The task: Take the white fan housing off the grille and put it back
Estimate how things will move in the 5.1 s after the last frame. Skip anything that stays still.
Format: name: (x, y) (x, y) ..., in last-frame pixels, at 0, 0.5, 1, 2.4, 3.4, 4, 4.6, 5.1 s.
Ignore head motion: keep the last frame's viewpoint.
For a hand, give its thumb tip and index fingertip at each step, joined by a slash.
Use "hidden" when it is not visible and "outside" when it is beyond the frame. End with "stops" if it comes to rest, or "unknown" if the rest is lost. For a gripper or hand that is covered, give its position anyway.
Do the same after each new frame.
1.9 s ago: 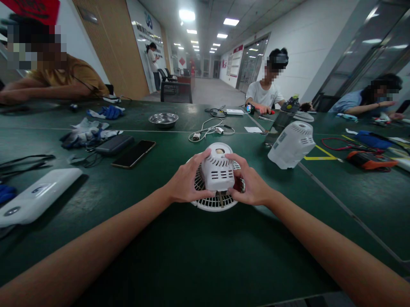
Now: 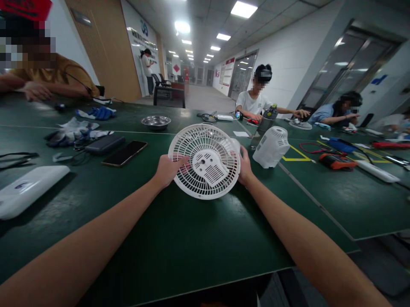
white vented fan housing: hidden hidden hidden hidden (244, 135) (230, 158) hidden hidden
stack of white fan housings: (272, 147) (273, 143) (270, 143) (269, 143) (262, 146) stops
left hand: (189, 158)/(188, 159) (186, 159)/(184, 157) (186, 159)/(185, 157) (186, 159)/(186, 157) (186, 158)/(186, 156) (185, 158)/(186, 156) (185, 155)/(185, 157) (160, 142)/(179, 158)
right hand: (233, 153)/(238, 144) (255, 149)/(267, 136) (261, 153)/(279, 150) (271, 145)/(286, 138) (246, 150)/(257, 139) (233, 158)/(239, 150) (219, 161)/(211, 164) (223, 160)/(233, 149)

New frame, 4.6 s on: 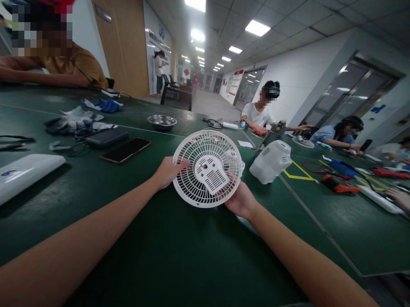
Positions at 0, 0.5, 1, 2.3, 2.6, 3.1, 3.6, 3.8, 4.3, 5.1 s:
white round fan grille with motor: (208, 169) (214, 169) (201, 184) (199, 184) (200, 184) (203, 185) (202, 187) stops
left hand: (190, 160)/(190, 162) (166, 144)/(184, 163) (187, 163)/(193, 164) (189, 163)/(192, 165) (189, 158)/(186, 150) (201, 169)/(203, 166) (197, 166)/(200, 168) (195, 167)/(200, 169) (193, 165)/(198, 169) (196, 166)/(197, 171)
right hand: (226, 172)/(218, 173) (232, 171)/(242, 161) (217, 189)/(226, 165) (223, 172)/(222, 173) (230, 168)/(224, 175) (226, 169)/(222, 175) stops

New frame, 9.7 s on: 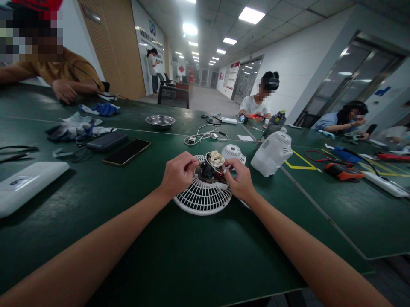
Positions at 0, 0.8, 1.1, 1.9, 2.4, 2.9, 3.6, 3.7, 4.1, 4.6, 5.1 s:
white vented fan housing: (233, 155) (233, 155) (233, 156) (236, 154) (222, 152) (214, 162) stops
left hand: (196, 162)/(197, 167) (195, 162)/(195, 168) (195, 162)/(198, 163) (193, 161)/(197, 165) (197, 161)/(197, 166) (201, 170)/(200, 154) (204, 180)/(202, 162) stops
right hand: (225, 169)/(223, 168) (224, 169)/(222, 169) (237, 161)/(238, 152) (239, 159)/(246, 154) (226, 169)/(239, 148) (218, 179)/(227, 153) (220, 180)/(226, 154) (221, 180)/(225, 155) (220, 180)/(224, 153) stops

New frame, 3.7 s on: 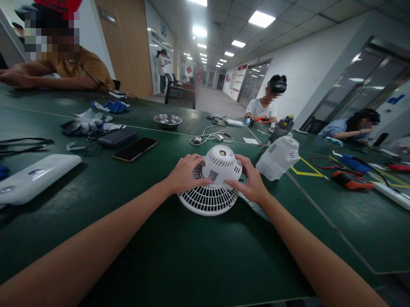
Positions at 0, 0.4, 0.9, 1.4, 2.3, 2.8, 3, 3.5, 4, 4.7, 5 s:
left hand: (211, 181)/(209, 163) (211, 181)/(208, 163) (211, 182)/(211, 163) (212, 179)/(211, 163) (216, 192)/(216, 148) (215, 190)/(218, 152) (215, 192)/(218, 152) (191, 158)/(190, 161) (191, 160)/(183, 170) (186, 162)/(187, 168) (188, 163)/(190, 166)
right hand: (227, 182)/(233, 157) (227, 181)/(232, 155) (227, 181)/(230, 153) (227, 181)/(231, 153) (231, 189)/(229, 156) (231, 189)/(227, 158) (230, 190)/(227, 159) (245, 179)/(239, 158) (242, 175)/(239, 175) (236, 174)/(237, 176) (243, 169)/(242, 169)

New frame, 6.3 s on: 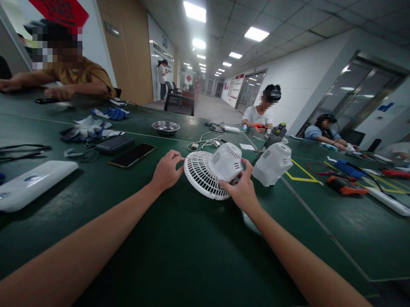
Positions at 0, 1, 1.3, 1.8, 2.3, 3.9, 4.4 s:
white round fan grille with motor: (208, 174) (215, 176) (214, 179) (208, 177) stops
white vented fan housing: (226, 162) (224, 173) (245, 162) (243, 161) (243, 161) (243, 161) hidden
stack of white fan housings: (272, 164) (272, 164) (272, 164) (278, 159) (272, 162) (267, 156) (274, 159)
left hand: (186, 165)/(187, 161) (198, 167)/(196, 167) (198, 169)/(195, 169) stops
right hand: (222, 181)/(240, 160) (235, 172)/(230, 172) (243, 170)/(251, 163) (258, 167)/(258, 161) (261, 172)/(280, 167) (258, 167)/(270, 163) (273, 164)/(289, 159)

